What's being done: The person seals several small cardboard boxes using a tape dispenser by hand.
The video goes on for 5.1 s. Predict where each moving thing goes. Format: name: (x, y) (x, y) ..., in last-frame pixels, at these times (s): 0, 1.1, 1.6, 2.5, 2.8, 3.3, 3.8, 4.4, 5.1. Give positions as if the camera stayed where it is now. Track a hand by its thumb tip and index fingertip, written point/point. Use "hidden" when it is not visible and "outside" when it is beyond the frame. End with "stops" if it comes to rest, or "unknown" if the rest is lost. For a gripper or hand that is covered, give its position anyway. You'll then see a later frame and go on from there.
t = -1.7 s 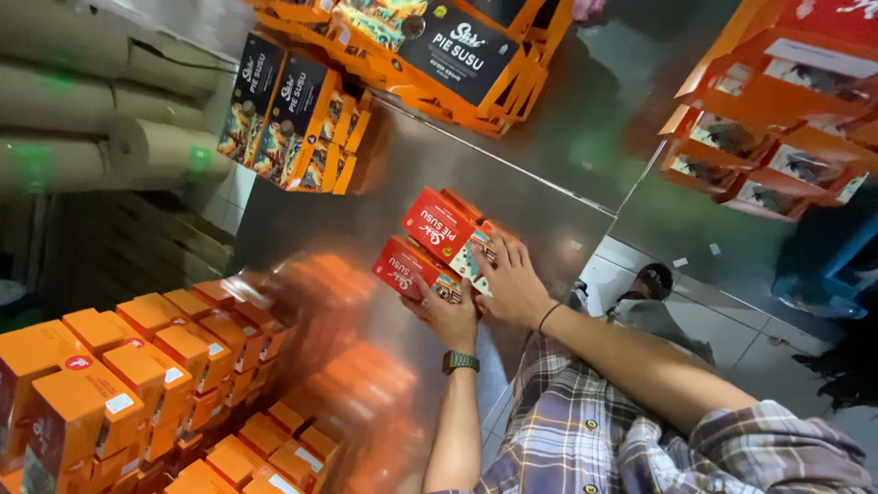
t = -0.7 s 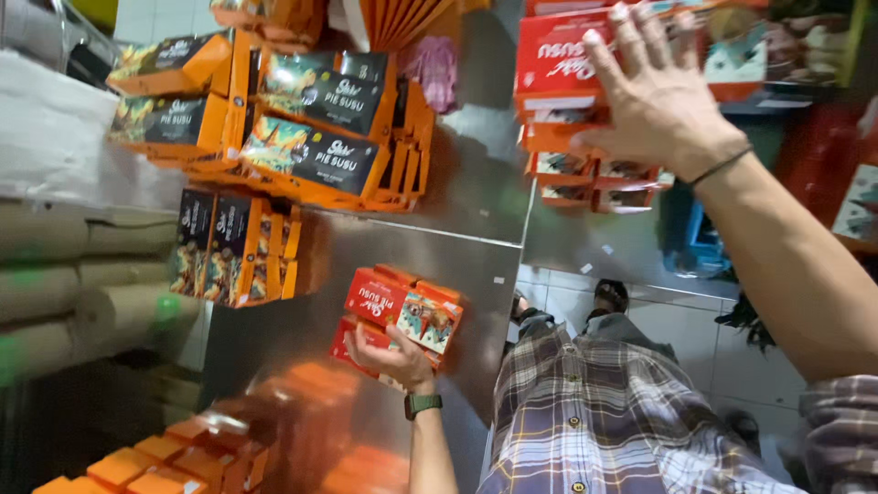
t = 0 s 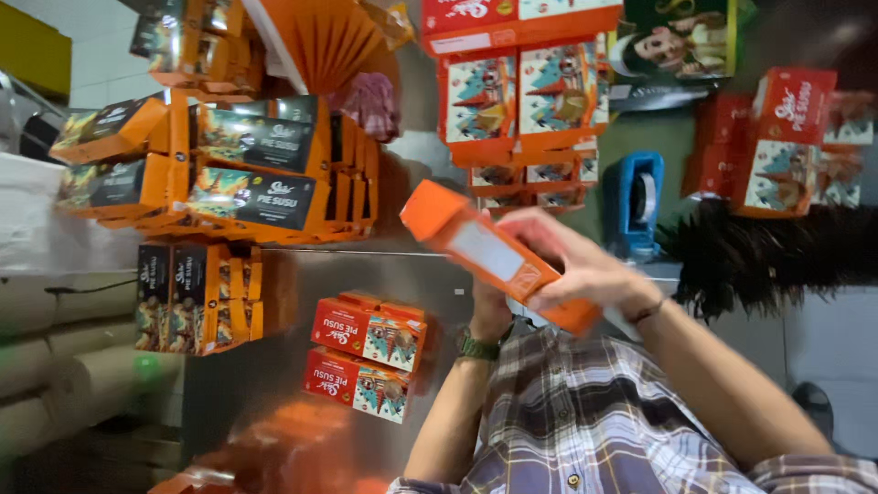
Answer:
red and orange Pie Susu box: (501, 258) (533, 250) (536, 251) (564, 251) (545, 239) (549, 243) (553, 247) (585, 219) (549, 228)
left hand: (483, 272)/(486, 230) (531, 266)/(532, 260) (534, 260)/(526, 256) (574, 260)/(578, 232) (563, 249)/(565, 235) (568, 250)/(569, 239) (573, 255)/(573, 243) (519, 253)/(490, 230) (561, 244)/(557, 228)
right hand: (525, 309)/(500, 225) (640, 270)/(635, 269) (544, 250)/(560, 265) (645, 236)/(638, 243) (638, 231)/(640, 237) (629, 265)/(631, 258) (586, 248)/(601, 219) (608, 233)/(627, 206) (643, 241)/(644, 243)

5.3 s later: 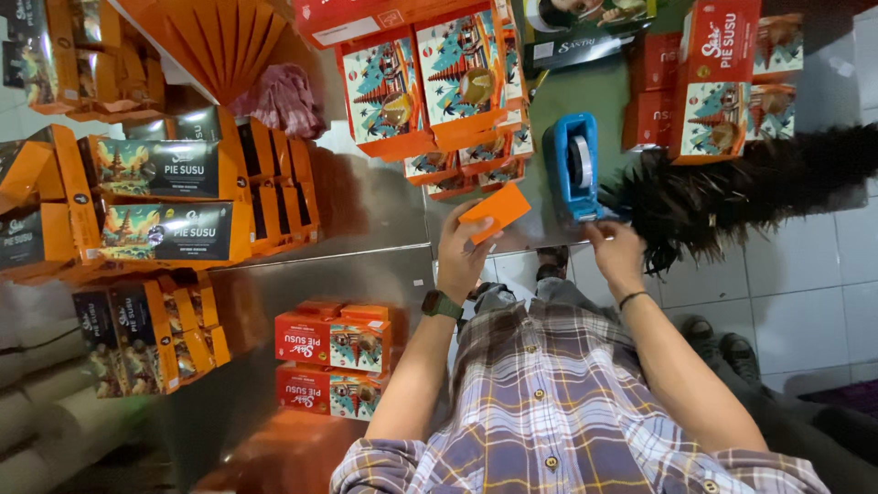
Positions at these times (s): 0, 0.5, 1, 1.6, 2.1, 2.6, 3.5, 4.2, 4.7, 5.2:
red and orange Pie Susu box: (494, 213) (506, 221) (511, 233) (348, 296) (308, 352) (299, 373) stops
red and orange Pie Susu box: (395, 14) (395, 14) hidden hidden hidden (325, 90) (485, 231) (493, 215) (492, 216) (498, 222)
left hand: (498, 236)/(493, 220) (502, 256)/(502, 257) (499, 284)/(496, 274) (356, 346)/(308, 325) (313, 399)/(260, 377) (310, 373)/(261, 366) (494, 248)/(489, 238) (495, 236)/(494, 231) (489, 243)/(483, 238) (467, 246)/(447, 214)
right hand: (586, 230)/(591, 231) (507, 250)/(550, 201) (523, 223)/(506, 226) (444, 290)/(438, 259) unknown

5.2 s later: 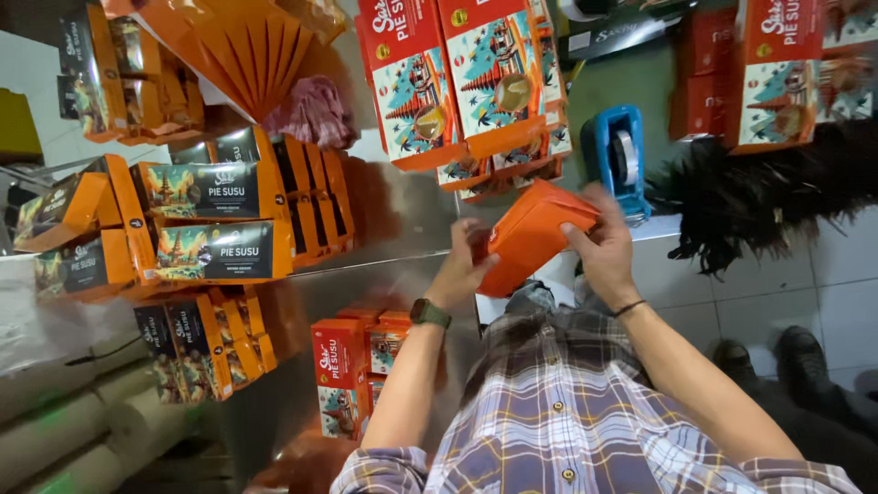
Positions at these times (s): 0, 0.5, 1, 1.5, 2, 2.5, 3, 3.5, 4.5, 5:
red and orange Pie Susu box: (535, 236) (534, 226) (524, 223) (539, 235) (522, 225) (543, 227) (529, 222) (530, 230) (556, 273) (422, 318)
left hand: (503, 263)/(482, 231) (536, 252)/(535, 241) (535, 254)/(529, 240) (547, 265)/(545, 255) (458, 264)/(444, 250) (538, 272)/(501, 229) (528, 258)/(531, 248) (532, 265)/(532, 252) (534, 347)/(529, 344) (430, 383)/(370, 359)
right hand: (556, 239)/(583, 207) (633, 196)/(635, 207) (636, 241)/(638, 236) (561, 242)/(578, 213) (575, 235)/(591, 208) (540, 275)/(540, 272) (626, 204)/(632, 209) (627, 252)/(628, 243) (549, 254)/(541, 255) (427, 359)/(425, 339)

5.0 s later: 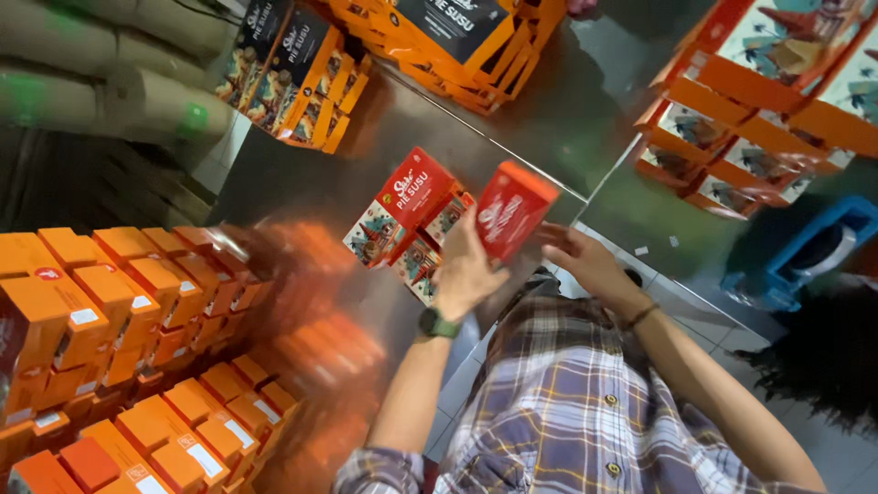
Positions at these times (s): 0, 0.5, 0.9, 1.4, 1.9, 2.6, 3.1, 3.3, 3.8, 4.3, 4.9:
red and orange Pie Susu box: (502, 220) (448, 244) (444, 246) stops
red and orange Pie Susu box: (848, 89) outside outside outside (713, 237) (670, 231) (675, 230) (670, 232) (673, 222) (736, 243) (721, 227)
left hand: (508, 273)/(480, 210) (455, 280)/(430, 230) (470, 268)/(449, 228) (558, 236)/(562, 206) (713, 250)/(722, 221) (683, 251)/(684, 244) (682, 247)/(672, 239) (679, 248)/(673, 237) (671, 238)/(666, 223) (770, 271)/(802, 242) (762, 248)/(784, 232)
right hand: (538, 252)/(538, 235) (823, 19)/outside (855, 40)/outside outside (769, 307)/(755, 288) (782, 301)/(771, 302) (694, 249)/(703, 259) (690, 242)/(695, 264) (697, 237)/(691, 261) (826, 290)/(819, 295) (788, 301)/(779, 302)

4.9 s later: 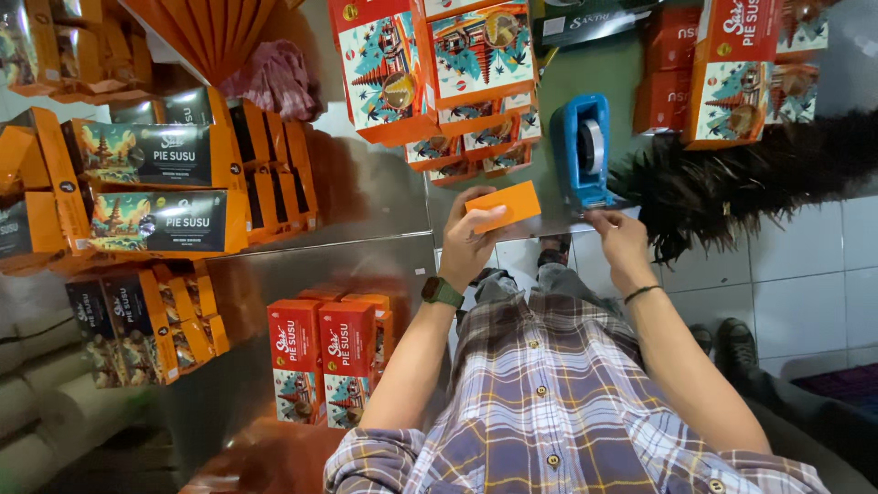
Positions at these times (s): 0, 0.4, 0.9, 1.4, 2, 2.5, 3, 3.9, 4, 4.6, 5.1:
red and orange Pie Susu box: (502, 207) (509, 219) (500, 209) (522, 214) (515, 212) (509, 206) (519, 221) (451, 263) (382, 310) (303, 351) (312, 349)
left hand: (510, 226)/(507, 210) (518, 238)/(515, 223) (511, 232)/(500, 215) (473, 249)/(432, 228) (518, 246)/(517, 237) (504, 241)/(509, 228) (509, 261)/(511, 256) (423, 318)/(387, 297) (360, 334)/(347, 332) (309, 400)/(290, 393) (292, 410)/(295, 404)
right hand: (592, 217)/(592, 218) (541, 242)/(566, 192) (523, 222)/(535, 191) (528, 236)/(538, 213) (590, 191)/(594, 196) (596, 220)/(605, 221) (524, 254)/(570, 196) (457, 274)/(447, 243) (388, 322)/(368, 289) (358, 400)/(316, 353) (297, 183)/(281, 138)

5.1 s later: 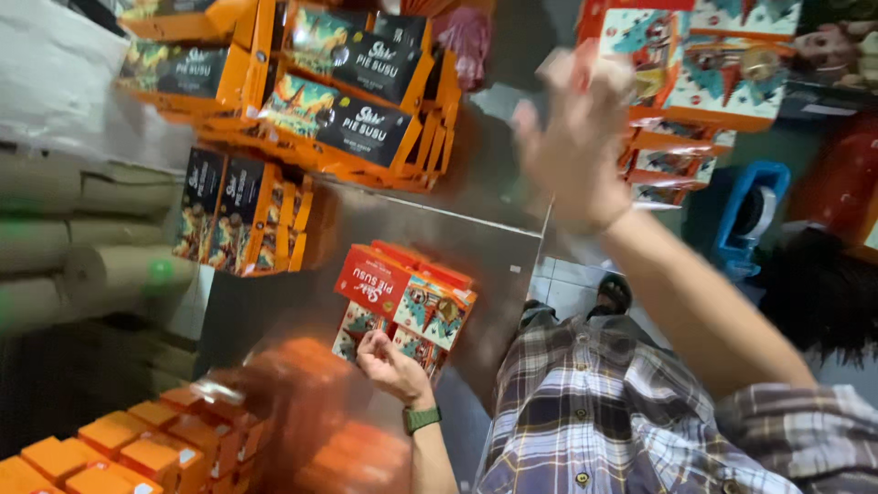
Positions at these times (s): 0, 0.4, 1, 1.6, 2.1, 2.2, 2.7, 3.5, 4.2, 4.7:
red and orange Pie Susu box: (634, 48) (649, 37) (640, 258) (624, 243) (627, 242) (624, 240) (623, 241) (675, 236) (675, 234) (668, 238)
left hand: (379, 342)/(380, 339) (438, 267)/(450, 266) (621, 269)/(620, 235) (637, 262)/(642, 249) (624, 258)/(618, 250) (623, 258)/(615, 252) (620, 259)/(612, 251) (700, 259)/(706, 240) stops
right hand: (523, 124)/(554, 73) (632, 93)/(686, 28) (755, 282)/(763, 271) (735, 283)/(723, 286) (636, 260)/(649, 273) (633, 254)/(650, 275) (629, 248)/(639, 266) (782, 247)/(766, 253) (726, 283)/(733, 273) (706, 251)/(731, 228)

